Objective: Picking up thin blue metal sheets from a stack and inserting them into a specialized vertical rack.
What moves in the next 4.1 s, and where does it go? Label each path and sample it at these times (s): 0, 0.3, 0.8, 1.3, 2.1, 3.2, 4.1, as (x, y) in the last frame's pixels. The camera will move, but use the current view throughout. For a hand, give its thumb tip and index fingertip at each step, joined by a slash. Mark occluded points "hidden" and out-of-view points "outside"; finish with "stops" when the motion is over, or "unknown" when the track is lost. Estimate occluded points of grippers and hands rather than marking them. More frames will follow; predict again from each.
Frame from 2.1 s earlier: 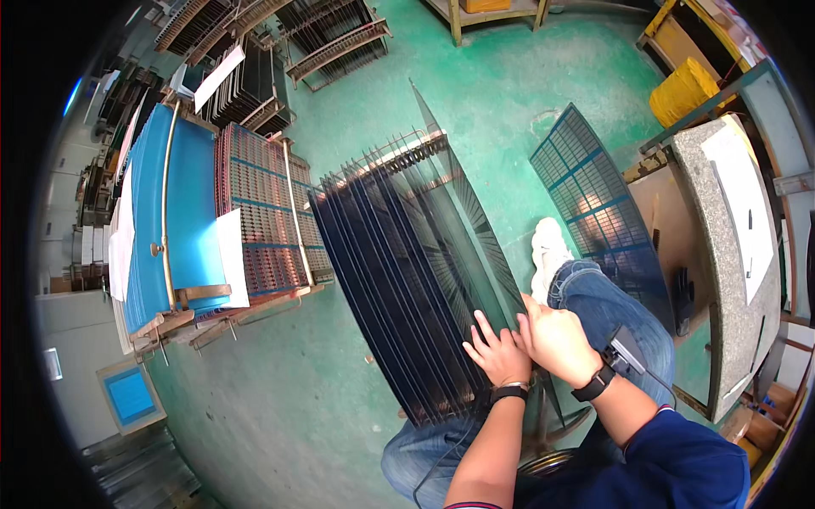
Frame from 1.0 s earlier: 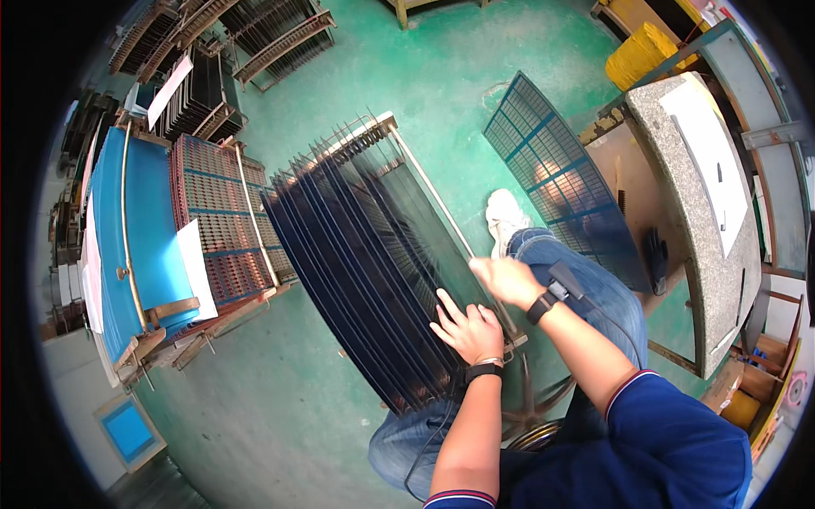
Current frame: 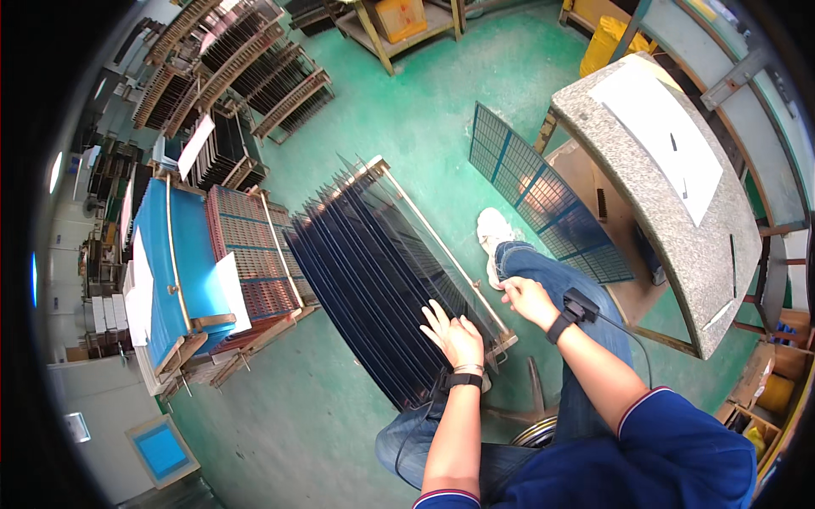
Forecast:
blue and copper patterned sheet: hidden (381, 312) (432, 422) (384, 409) (468, 431) (488, 498) (423, 445)
left hand: (462, 317)/(457, 320) (388, 416)/(397, 407) outside/(384, 490) outside/(381, 494) (359, 501)/(357, 488) outside outside
right hand: (507, 283)/(501, 284) (515, 295)/(507, 286) (544, 322)/(514, 311) (565, 378)/(534, 365) (747, 314)/(715, 303) (691, 240)/(672, 215) (622, 282)/(599, 281)

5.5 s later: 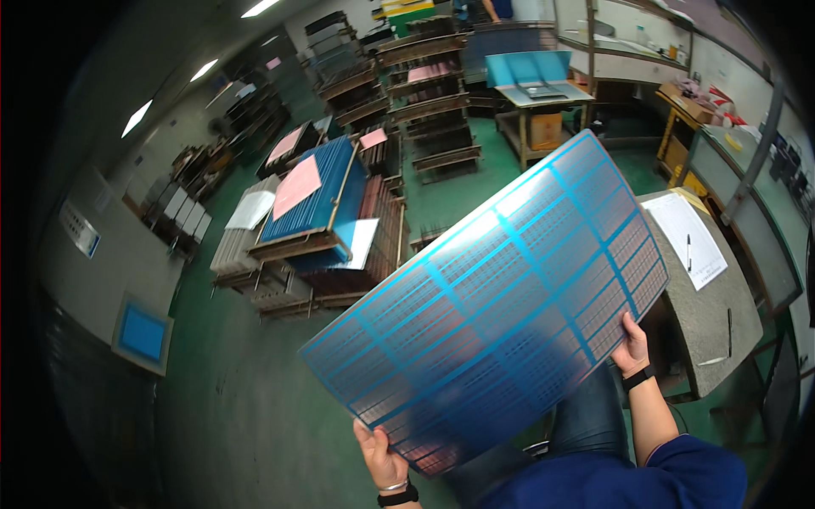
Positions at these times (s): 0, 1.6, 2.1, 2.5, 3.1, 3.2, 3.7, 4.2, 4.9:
blue and copper patterned sheet: (497, 312) (554, 217) (521, 259) (517, 262) (511, 287) hidden hidden hidden hidden
blue and copper patterned sheet: hidden hidden hidden hidden hidden hidden (485, 272) (517, 308) (541, 275)
left hand: (381, 430)/(360, 409) (520, 370)/(524, 367) (512, 333)/(514, 329) (516, 331)/(510, 321) (520, 337)/(513, 337) (518, 336)/(514, 338) (461, 326)/(463, 330) (405, 377)/(427, 377) (407, 405)/(423, 391)
right hand: (627, 314)/(614, 302) (596, 284)/(597, 261) (547, 301)/(548, 283) (535, 295)/(536, 279) (548, 336)/(543, 323) (552, 338)/(546, 326) (564, 324)/(561, 309) (594, 289)/(577, 288) (679, 270)/(662, 255)

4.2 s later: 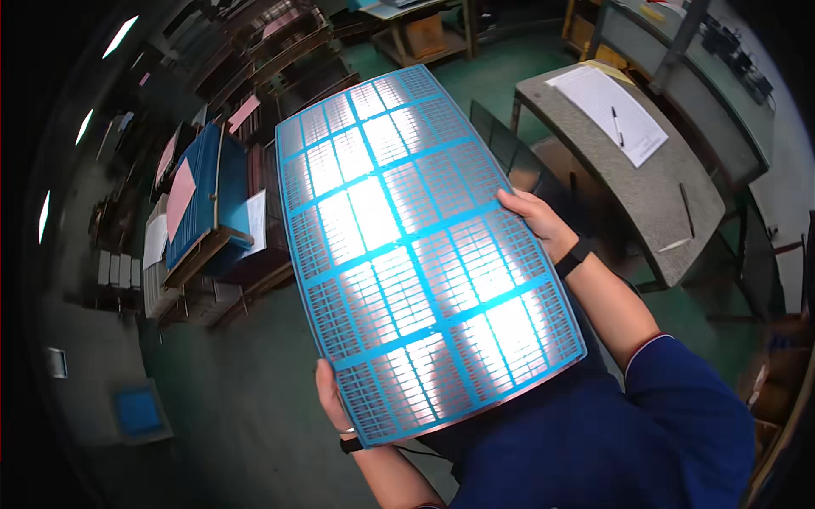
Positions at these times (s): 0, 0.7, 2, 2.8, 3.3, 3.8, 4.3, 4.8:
blue and copper patterned sheet: (407, 244) (420, 198) (467, 265) (419, 246) (416, 224) (426, 197) (443, 123) (404, 168)
left hand: (318, 363)/(341, 353) (343, 382)/(353, 361) (312, 401)/(304, 372) (341, 374)/(324, 353) (355, 392)/(329, 375) (348, 374)/(352, 358) (442, 311)/(449, 311) (425, 261)/(426, 256)
right hand: (500, 193)/(480, 196) (607, 150)/(580, 134) (614, 143)/(596, 130) (592, 182)/(574, 174) (586, 194)/(570, 188) (565, 205)/(538, 186) (511, 172)/(504, 163) (450, 213)/(447, 193)

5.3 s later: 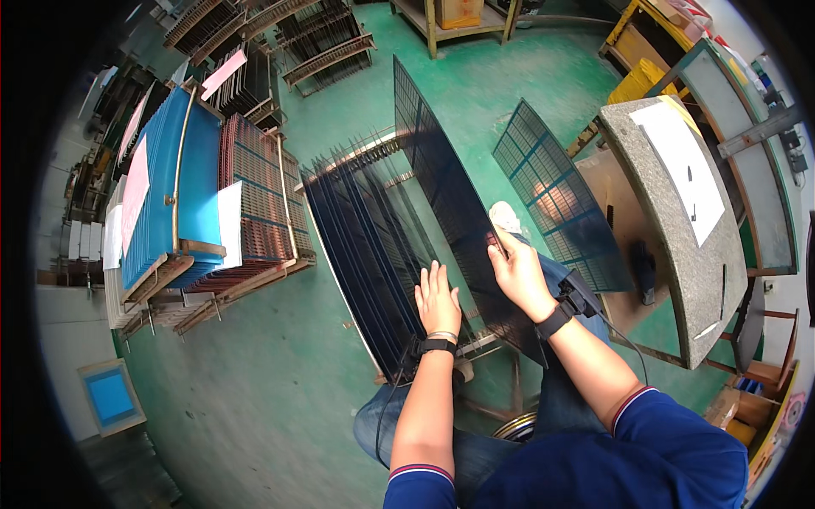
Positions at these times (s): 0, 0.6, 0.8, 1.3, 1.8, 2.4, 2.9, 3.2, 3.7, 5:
blue and copper patterned sheet: (452, 204) (431, 196) (427, 204) (454, 229) hidden hidden hidden hidden hidden hidden
blue and copper patterned sheet: hidden hidden hidden hidden (405, 269) (500, 355) (534, 301) (558, 362) (553, 383) (469, 386)
left hand: (454, 288)/(444, 269) (458, 291)/(449, 289) (456, 293)/(448, 292) (458, 292)/(452, 295) (391, 368)/(390, 360) (355, 470)/(387, 444) (385, 466)/(397, 462) (347, 467)/(357, 460) (324, 480)/(343, 477) (360, 504)/(346, 477)
right hand: (492, 249)/(490, 223) (470, 246)/(466, 219) (459, 255)/(457, 229) (499, 278)/(493, 255) (526, 292)/(518, 270) (613, 285)/(586, 276) (673, 306)/(658, 292) (752, 281)/(746, 253) (736, 310)/(715, 278) (635, 367)/(598, 333)

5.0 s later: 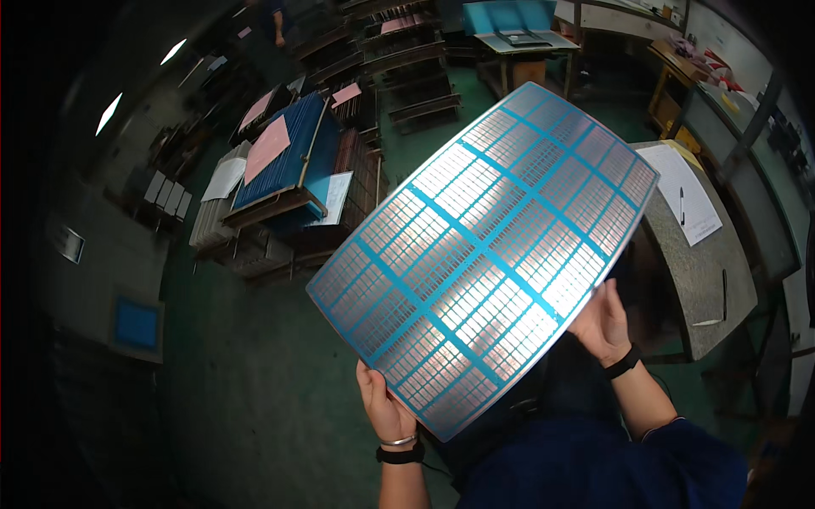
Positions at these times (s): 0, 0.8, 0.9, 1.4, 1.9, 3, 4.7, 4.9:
blue and copper patterned sheet: (484, 252) (500, 221) (500, 226) (490, 256) (482, 255) (489, 270) (495, 209) (492, 211)
left hand: (371, 370)/(371, 348) (471, 507)/outside (471, 508)/outside (407, 438)/(418, 432) (379, 385)/(369, 366) (351, 406)/(368, 404) (498, 287)/(484, 275) (496, 290)/(488, 290)
right hand: (608, 279)/(579, 258) (584, 256)/(576, 228) (586, 259)/(577, 231) (596, 269)/(587, 241) (613, 258)/(605, 237) (602, 275)/(587, 251) (519, 245)/(521, 227) (510, 235)/(511, 217)

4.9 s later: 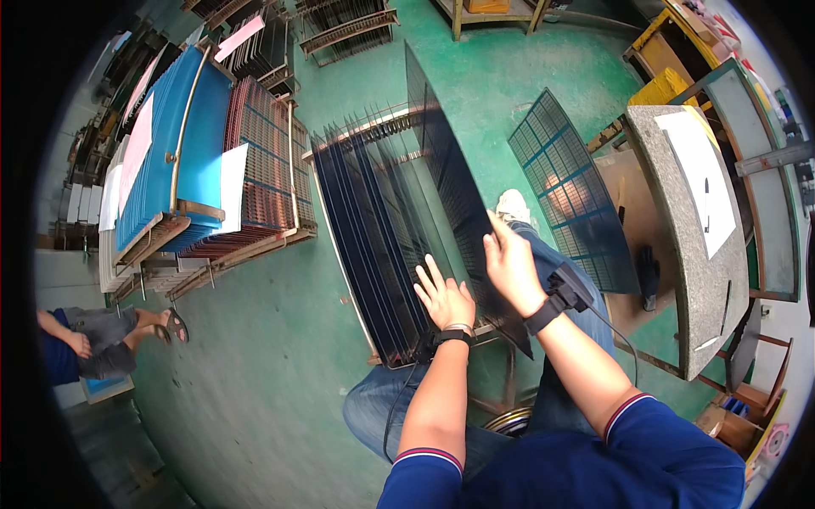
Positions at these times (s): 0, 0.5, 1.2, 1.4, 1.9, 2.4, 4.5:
blue and copper patterned sheet: hidden hidden (439, 320) (503, 342) (511, 313) (524, 367) (534, 423)
left hand: (462, 284)/(451, 283) (461, 287)/(454, 289) (364, 464)/(367, 439) (385, 488)/(397, 462) (374, 487)/(381, 454) (349, 473)/(351, 467) outside/(310, 494)
right hand: (488, 235)/(489, 207) (482, 276)/(477, 253) (554, 279)/(544, 254) (606, 277)/(582, 258) (636, 309)/(623, 283) (733, 297)/(731, 289) (703, 254)/(697, 236)

